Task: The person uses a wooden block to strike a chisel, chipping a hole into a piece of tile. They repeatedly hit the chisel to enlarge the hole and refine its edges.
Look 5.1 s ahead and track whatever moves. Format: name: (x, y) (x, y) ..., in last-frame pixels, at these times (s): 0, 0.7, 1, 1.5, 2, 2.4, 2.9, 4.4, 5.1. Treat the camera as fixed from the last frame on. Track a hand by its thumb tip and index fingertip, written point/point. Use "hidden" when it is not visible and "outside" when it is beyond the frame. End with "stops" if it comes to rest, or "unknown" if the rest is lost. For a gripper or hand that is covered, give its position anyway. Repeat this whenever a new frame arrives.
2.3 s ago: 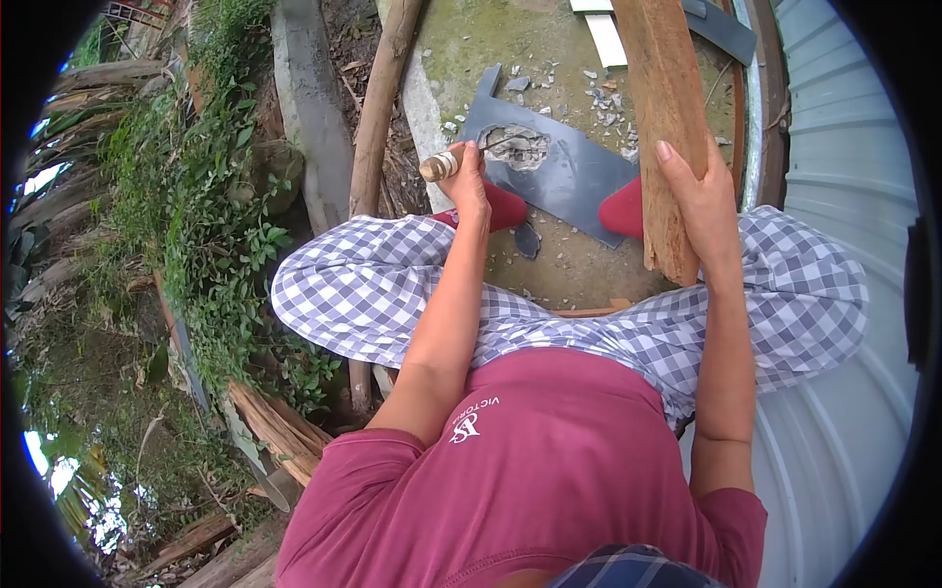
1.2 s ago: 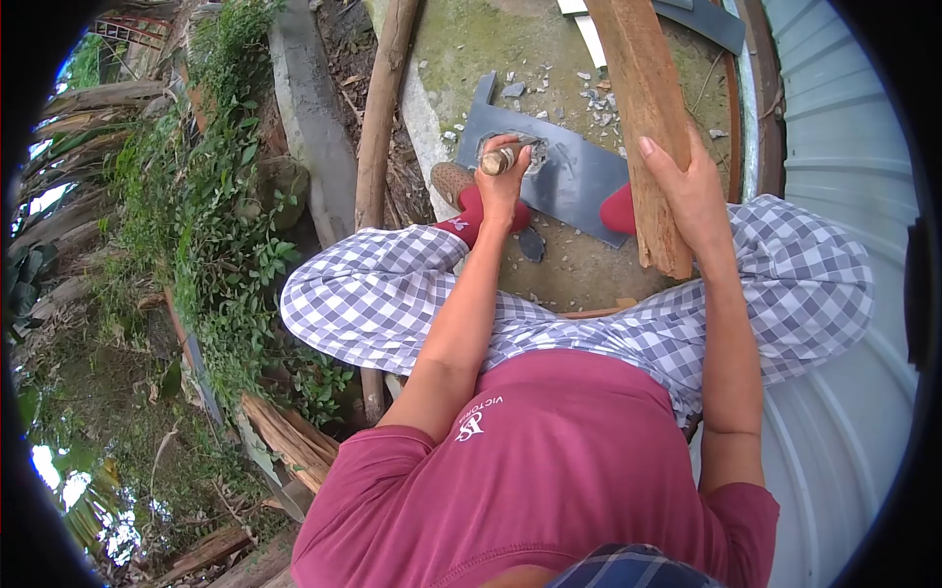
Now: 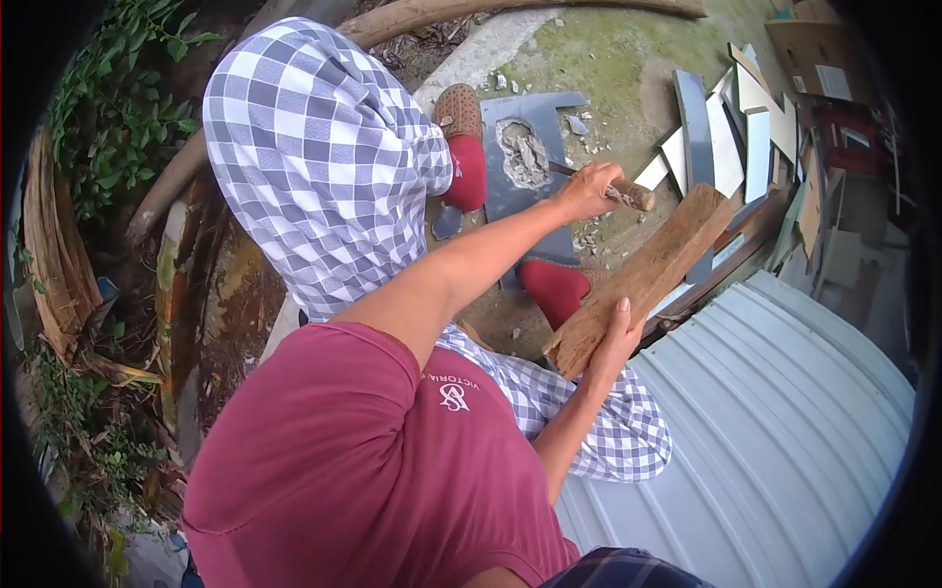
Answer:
wooden-handled chisel: (603, 185) (594, 171) (599, 175) (603, 174) (608, 170) (600, 169) stops
long wooden block: (642, 279) (621, 230) (752, 273) (684, 284) (696, 279) (686, 276) (680, 274) (679, 313) (781, 341)
left hand: (620, 202)/(615, 182) (614, 188)/(608, 168) (618, 187)/(610, 167) (621, 188)/(615, 167) (628, 185)/(622, 166) (620, 181)/(610, 163) stops
right hand: (624, 300)/(633, 289) (607, 244)/(619, 239) (732, 293)/(723, 271) (664, 304)/(669, 292) (669, 302)/(679, 289) (664, 299)/(669, 287) (657, 295)/(665, 284) (663, 337)/(658, 315) (772, 355)/(752, 317)

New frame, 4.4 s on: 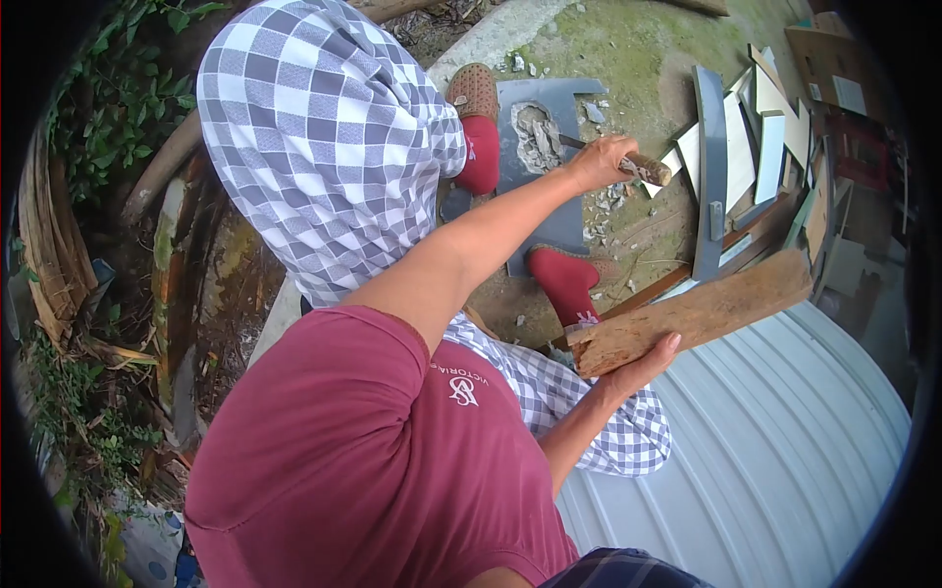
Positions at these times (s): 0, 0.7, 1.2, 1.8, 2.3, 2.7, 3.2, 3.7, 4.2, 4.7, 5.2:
wooden-handled chisel: (615, 159) (618, 153) (616, 150) (615, 150) (599, 186) (610, 147) (611, 148) (610, 152) (606, 160) (599, 138) (597, 138)
long wooden block: (693, 315) (793, 354) (764, 320) (707, 273) (656, 305) (659, 302) (713, 302) (661, 252) (639, 276) (638, 274) (697, 243)
left hand: (635, 174)/(630, 156) (636, 170)/(633, 150) (630, 165)/(629, 147) (630, 164)/(629, 143) (608, 203)/(616, 195) (628, 162)/(624, 143) (629, 164)/(623, 144) (629, 172)/(625, 150) (612, 178)/(622, 157) (609, 152)/(612, 130) (608, 149)/(604, 129)
right hand: (677, 338)/(670, 313) (783, 367)/(765, 325) (766, 348)/(741, 307) (702, 292)/(684, 270) (654, 325)/(636, 308) (657, 322)/(642, 304) (687, 329)/(678, 305) (655, 270)/(643, 253) (639, 296)/(621, 278) (636, 295)/(620, 279) (675, 275)/(666, 257)

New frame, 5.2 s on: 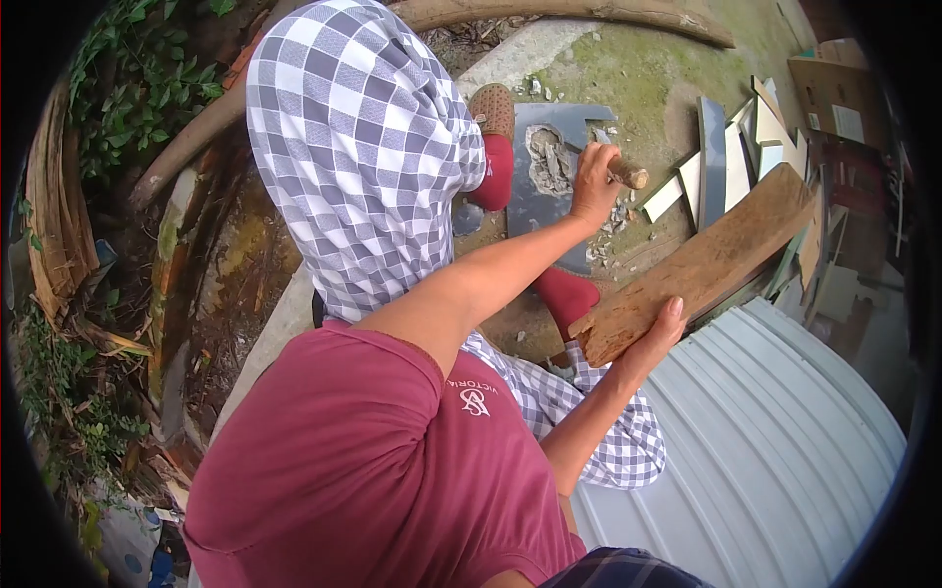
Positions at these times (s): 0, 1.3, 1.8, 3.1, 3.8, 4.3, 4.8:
long wooden block: (698, 266) (631, 229) (625, 240) (635, 291) (631, 293) (632, 291) (632, 238)
left hand: (617, 176)/(615, 156) (616, 177)/(613, 162) (611, 170)/(609, 153) (638, 156)/(624, 138) (631, 192)/(636, 170) (625, 188)/(626, 164) (623, 190)/(624, 168)
right hand: (677, 295)/(668, 279) (631, 250)/(624, 244) (626, 254)/(618, 245) (637, 305)/(618, 292) (632, 307)/(617, 294) (638, 305)/(624, 291) (625, 263)/(624, 254)

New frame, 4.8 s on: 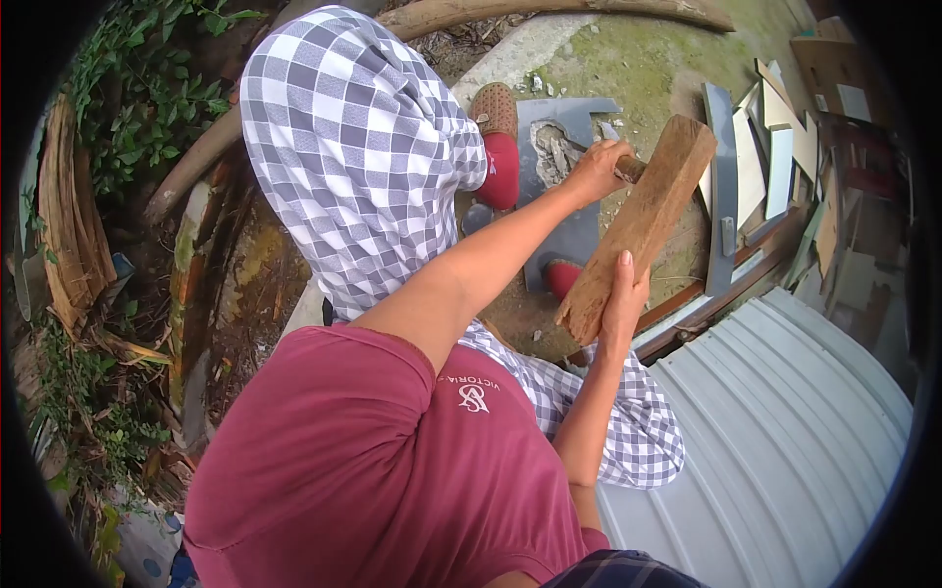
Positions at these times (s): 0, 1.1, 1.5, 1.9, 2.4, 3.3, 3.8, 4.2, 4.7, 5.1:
wooden-handled chisel: (605, 159) (618, 163) (624, 128) (631, 153) (586, 67) (600, 153) (599, 153) (596, 150) (598, 146) (601, 138)
long wooden block: (639, 228) (662, 286) (662, 283) (664, 283) (678, 294) (679, 296) (742, 283) (735, 268) (742, 250) (700, 232)
left hand: (629, 180)/(628, 158) (631, 182)/(633, 163) (645, 138)/(639, 120) (648, 163)/(650, 147) (616, 82)/(596, 69) (615, 168)/(611, 154) (615, 170)/(611, 157) (612, 167)/(610, 154) (613, 165)/(611, 147) (614, 159)/(611, 140)
right hand: (633, 254)/(633, 245) (656, 304)/(649, 290) (659, 301)/(648, 288) (654, 300)/(650, 291) (672, 310)/(660, 293) (674, 311)/(660, 294) (723, 309)/(730, 275) (728, 291)/(727, 250) (728, 280)/(748, 225) (687, 276)/(692, 246)

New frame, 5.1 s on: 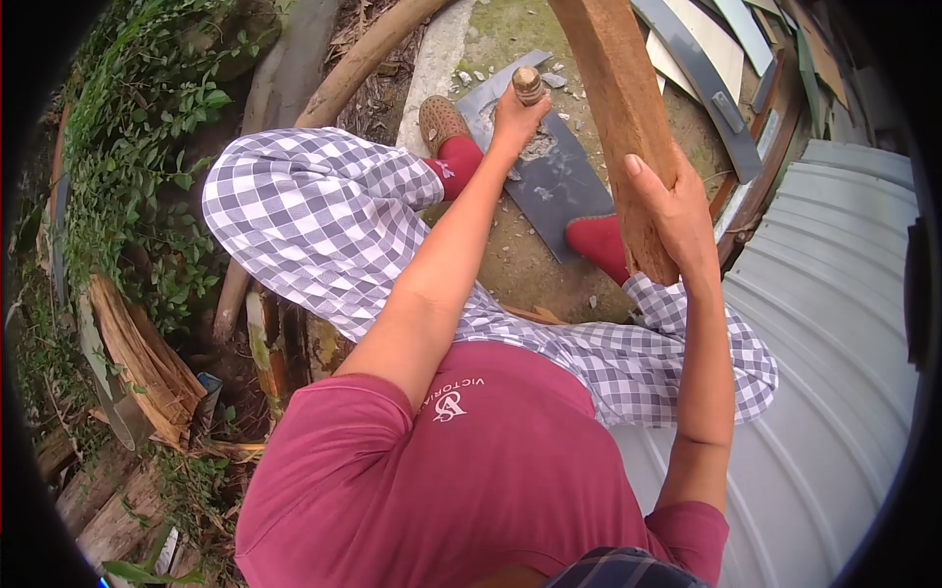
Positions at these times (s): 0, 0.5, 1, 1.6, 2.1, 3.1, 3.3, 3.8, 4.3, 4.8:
wooden-handled chisel: (525, 91) (486, 92) (540, 109) (587, 133) (586, 129) (569, 114) stops
long wooden block: (624, 115) (688, 203) (693, 196) (639, 198) (787, 243) (664, 209) (702, 182) (620, 165) (649, 199) (666, 166)
left hand: (548, 102)/(537, 87) (501, 83)/(489, 81) (563, 118)/(557, 105) (612, 145)/(599, 123) (613, 141)/(598, 123) (594, 115)/(572, 101) (592, 115)/(571, 102) (594, 124)/(577, 108) (596, 120)/(577, 102) (587, 114)/(567, 99)
right hand: (627, 167)/(637, 135) (694, 222)/(678, 214) (696, 218)/(682, 208) (628, 231)/(638, 216) (718, 246)/(726, 218) (649, 236)/(657, 220) (692, 222)/(689, 199) (612, 193)/(622, 182) (646, 223)/(642, 214) (659, 211)/(663, 193)

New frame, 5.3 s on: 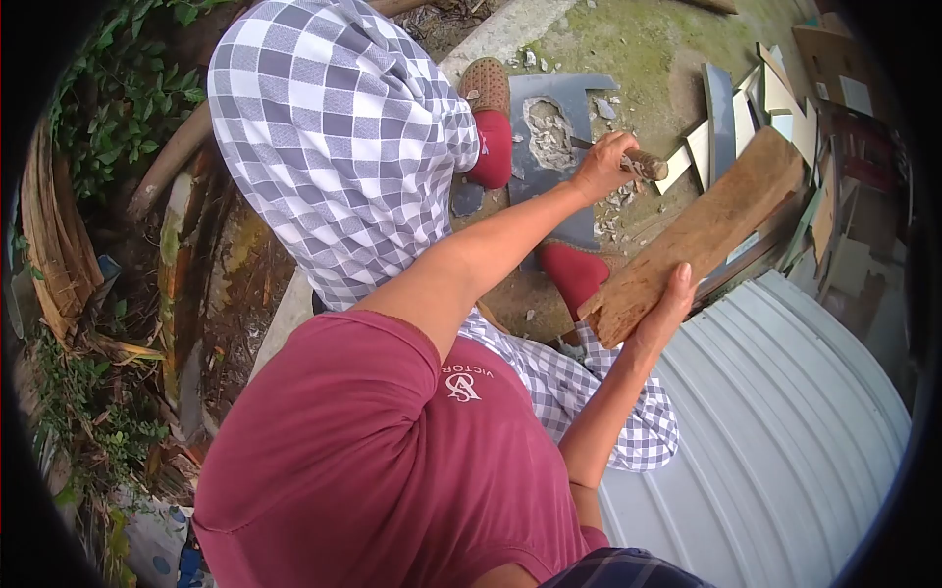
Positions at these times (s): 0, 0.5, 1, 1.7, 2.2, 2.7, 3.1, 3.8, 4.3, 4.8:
wooden-handled chisel: (618, 156) (615, 158) (648, 194) (535, 58) (545, 50) (526, 69) (534, 70) (627, 111) (631, 124) (637, 186)
long wooden block: (696, 237) (664, 240) (725, 313) (643, 343) (668, 351) (623, 323) (612, 304) (609, 291) stops
gray tile with a chipped hole: (552, 168) (552, 168) (552, 168) (552, 168) (552, 168) (552, 168) (539, 165) (565, 185) stops
left hand: (637, 168)/(632, 148) (636, 169)/(630, 147) (666, 209)/(662, 188) (554, 37)/(538, 25) (567, 22)/(548, 14) (550, 71)/(537, 68) (551, 80)/(533, 66) (645, 121)/(632, 97) (654, 137)/(636, 108) (650, 210)/(663, 187)
right hand: (691, 271)/(688, 251) (670, 266)/(663, 252) (712, 343)/(702, 311) (649, 366)/(629, 336) (676, 374)/(655, 340) (649, 338)/(616, 310) (632, 320)/(600, 300) (626, 305)/(595, 290) stops

